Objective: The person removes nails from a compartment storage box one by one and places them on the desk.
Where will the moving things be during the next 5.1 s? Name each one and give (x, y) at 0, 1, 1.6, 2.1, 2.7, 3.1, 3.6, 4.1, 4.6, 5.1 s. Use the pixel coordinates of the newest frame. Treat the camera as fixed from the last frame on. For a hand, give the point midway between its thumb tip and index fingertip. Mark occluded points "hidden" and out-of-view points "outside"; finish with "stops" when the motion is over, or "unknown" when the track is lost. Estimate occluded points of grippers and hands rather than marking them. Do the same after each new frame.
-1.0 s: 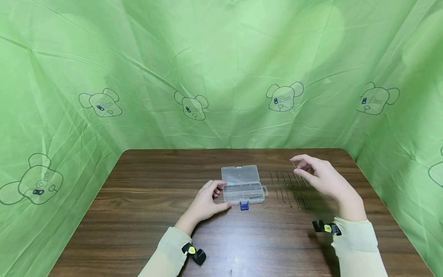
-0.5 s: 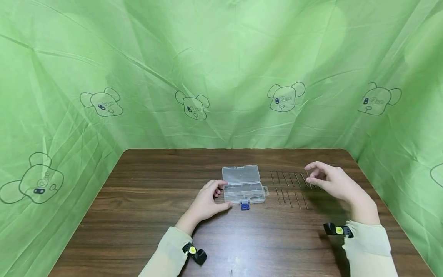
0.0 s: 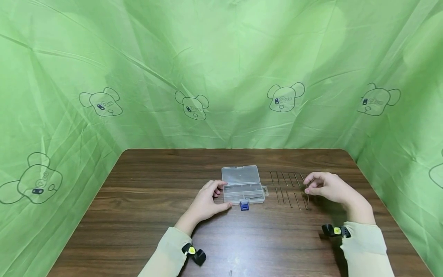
right hand: (306, 190) (309, 197) (308, 196) (298, 190) (267, 183) (253, 191) (251, 199) stops

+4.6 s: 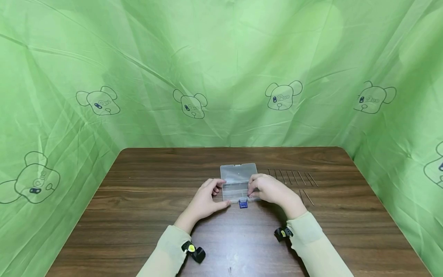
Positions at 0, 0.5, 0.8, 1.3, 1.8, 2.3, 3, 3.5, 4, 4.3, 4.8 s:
thin metal nail: hidden hidden hidden (248, 193) (249, 191) (249, 189) (266, 176) (293, 165) (323, 179) (325, 189) (319, 196)
right hand: (249, 198) (249, 197) (250, 198) (250, 194) (251, 192) (251, 191) (267, 178) (291, 163) (319, 174) (320, 183) (318, 195)

